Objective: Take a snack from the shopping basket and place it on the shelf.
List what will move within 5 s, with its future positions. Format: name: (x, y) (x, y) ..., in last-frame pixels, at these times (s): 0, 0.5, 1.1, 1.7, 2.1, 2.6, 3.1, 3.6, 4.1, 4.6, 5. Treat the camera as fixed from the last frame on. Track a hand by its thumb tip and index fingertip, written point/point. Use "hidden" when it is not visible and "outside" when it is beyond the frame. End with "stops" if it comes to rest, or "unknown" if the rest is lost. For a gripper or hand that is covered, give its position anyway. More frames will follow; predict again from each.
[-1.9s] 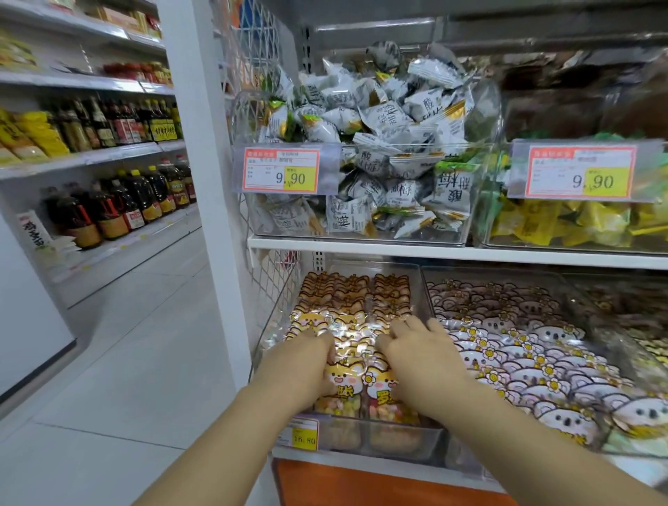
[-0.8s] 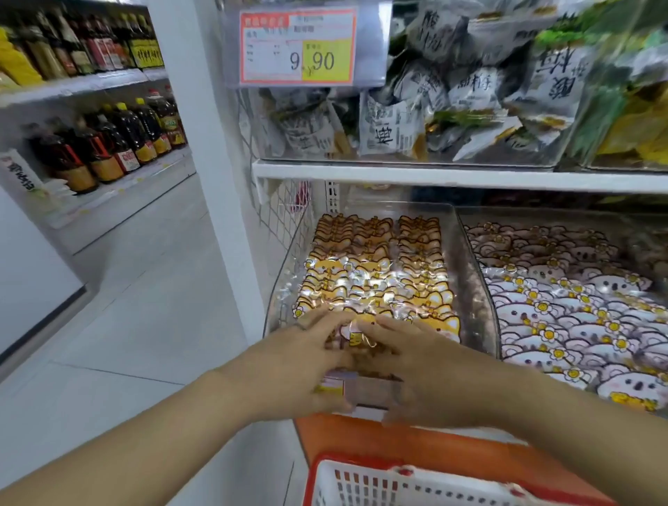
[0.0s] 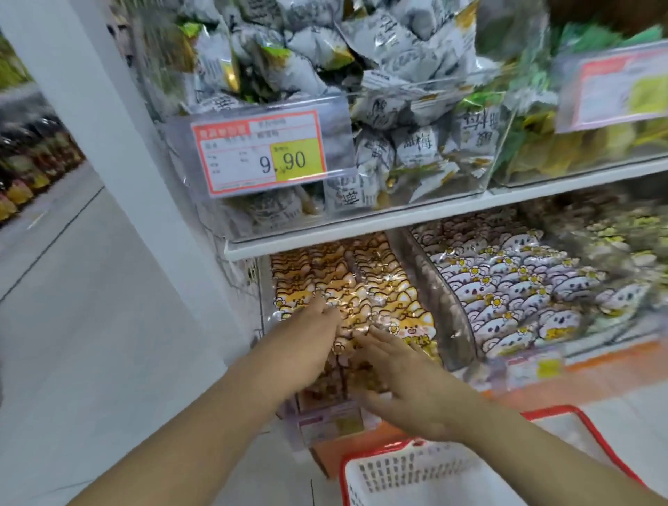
left hand: (322, 346)/(335, 332) (318, 357)/(327, 318) (316, 357)/(342, 310) (352, 352)/(365, 327) (327, 303)/(305, 273) (326, 302)/(300, 273) (528, 339)/(498, 323) (507, 333)/(490, 335) (442, 274)/(428, 263) (457, 280)/(446, 261) (457, 246)/(440, 238)
right hand: (354, 388)/(344, 356) (356, 380)/(334, 353) (373, 372)/(350, 347) (384, 341)/(388, 340) (331, 292)/(327, 271) (344, 299)/(335, 273) (542, 326)/(523, 319) (514, 353)/(511, 347) (497, 344)/(471, 288) (492, 346)/(485, 298) (485, 344)/(472, 288)

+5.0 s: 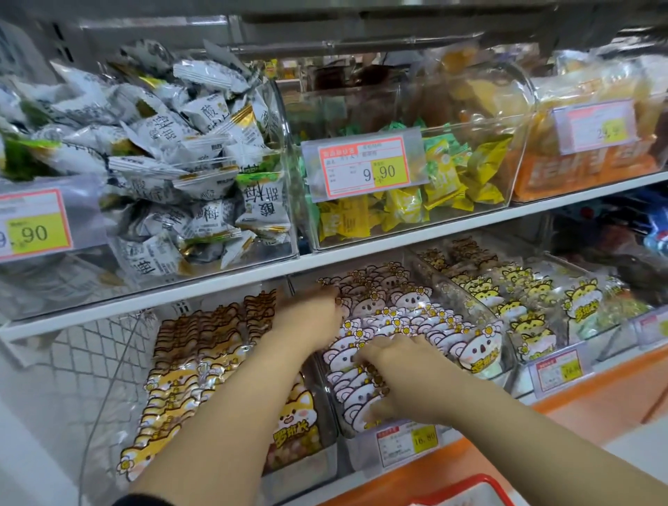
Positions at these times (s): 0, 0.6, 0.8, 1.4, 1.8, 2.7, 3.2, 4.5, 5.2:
left hand: (344, 310)/(334, 303) (319, 310)/(318, 317) (304, 310)/(315, 303) (323, 298)/(318, 300) (303, 307)/(304, 304) (304, 295)/(309, 292) (304, 285)/(307, 282) (396, 353)/(399, 331) (443, 325)/(416, 331)
right hand: (362, 416)/(354, 352) (341, 353)/(353, 339) (351, 315)/(342, 307) (343, 312)/(348, 310) (345, 292)/(338, 279) (345, 297)/(343, 279) (348, 313)/(348, 297) (412, 407)/(398, 345) (476, 371)/(472, 356)

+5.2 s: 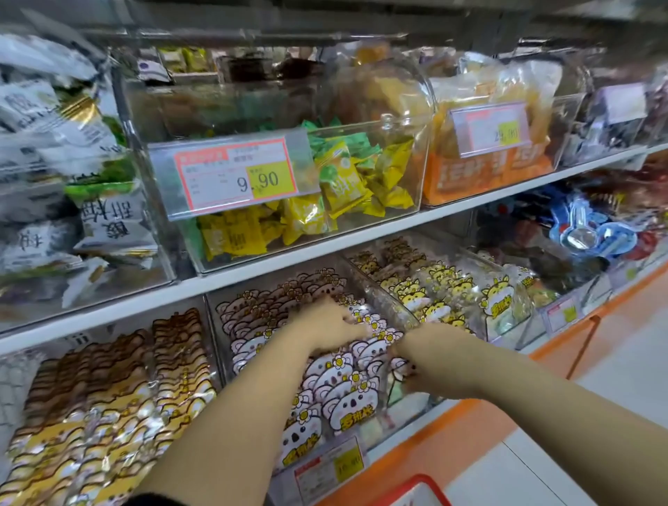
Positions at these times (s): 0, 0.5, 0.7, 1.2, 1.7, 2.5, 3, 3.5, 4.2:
white koala snack packet: (402, 376) (399, 381) (401, 391) (405, 369) stops
left hand: (373, 331)/(348, 340) (366, 331)/(349, 341) (366, 329)/(354, 343) (345, 311)/(343, 312) (307, 297)/(322, 279) (316, 294)/(318, 289) (323, 293)/(323, 293) (311, 289)/(316, 288) (305, 282)/(316, 266)
right hand: (402, 379)/(400, 363) (405, 383)/(405, 373) (403, 395)/(391, 381) (350, 346)/(358, 326) (344, 297)/(336, 296) (340, 287)/(335, 288) (350, 295)/(342, 285) (342, 286)/(329, 277) (363, 305)/(352, 298)

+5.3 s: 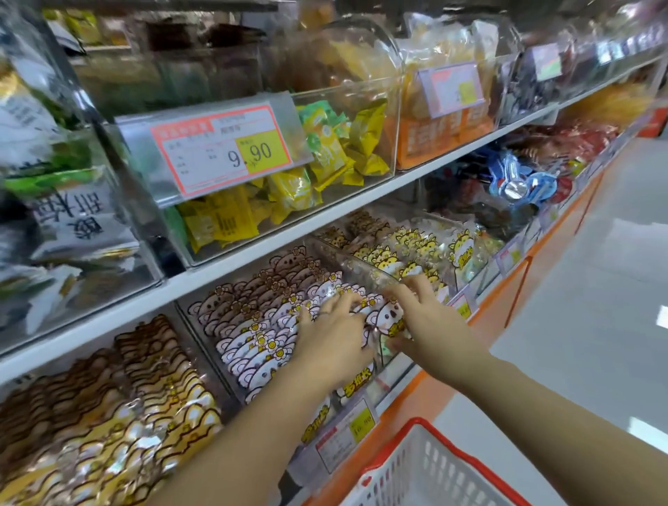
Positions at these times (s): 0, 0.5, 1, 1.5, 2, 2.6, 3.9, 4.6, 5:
white koala snack packet: (391, 326) (398, 319) (365, 352) (353, 363) (353, 368) (353, 376) (363, 368) (363, 368) hidden
left hand: (376, 347)/(358, 334) (369, 359)/(361, 316) (319, 421)/(333, 349) (323, 415)/(322, 354) (329, 378)/(324, 375) (328, 351)/(335, 344) (363, 383)/(354, 369) (361, 380)/(340, 359) (439, 289)/(419, 267)
right hand: (392, 341)/(384, 294) (395, 332)/(395, 292) (362, 381)/(357, 337) (356, 387)/(346, 346) (363, 367)/(348, 339) (362, 372)/(351, 341) (390, 337)/(373, 323) (380, 355)/(367, 323) (457, 276)/(439, 254)

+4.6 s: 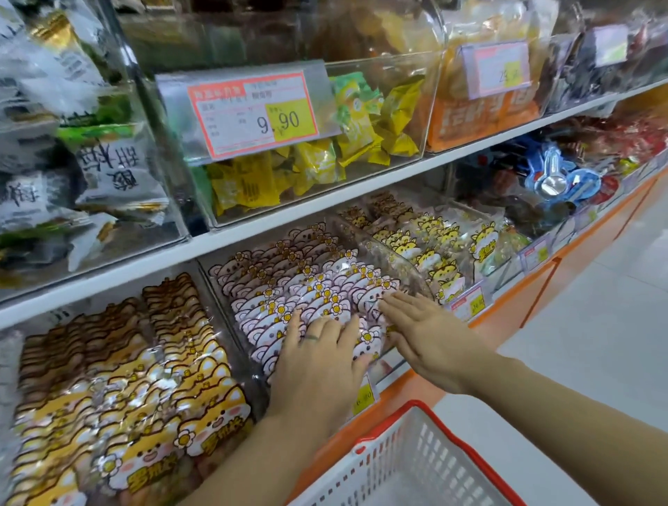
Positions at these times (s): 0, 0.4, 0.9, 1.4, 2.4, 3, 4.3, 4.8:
yellow giraffe snack packet: (484, 246) (479, 252) (473, 257) (488, 250) (480, 253) stops
left hand: (366, 356)/(348, 335) (455, 279)/(438, 255) (464, 272)/(438, 261) (468, 272)/(458, 258) (447, 270)/(415, 272) (452, 283)/(430, 285) (435, 239)/(390, 225) (406, 244)/(385, 237)
right hand: (387, 336)/(378, 304) (476, 268)/(460, 245) (481, 263)/(469, 267) (499, 260)/(482, 243) (422, 246)/(411, 255) (416, 259)/(416, 264) (375, 235)/(375, 238) (364, 230)/(356, 235)

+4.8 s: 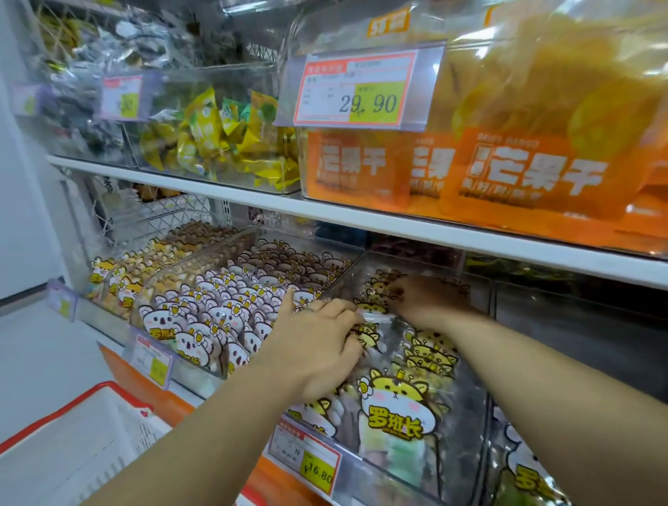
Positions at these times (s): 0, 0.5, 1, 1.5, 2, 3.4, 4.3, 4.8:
yellow giraffe snack packet: (397, 419) (397, 419) (397, 419) (397, 419) (397, 419) (412, 444) (421, 439) (420, 454)
left hand: (356, 330)/(367, 313) (358, 330)/(366, 313) (356, 327)/(362, 319) (370, 364)/(380, 333) (423, 477)/(437, 410) (400, 445)/(408, 393) (382, 421)/(400, 426) (400, 450)/(408, 433)
right hand: (398, 306)/(392, 305) (386, 316)/(379, 303) (369, 313)/(369, 312) (382, 268)/(369, 278) (443, 329)/(438, 310) (400, 384)/(405, 350) (437, 416)/(453, 422) (440, 425)/(462, 428)

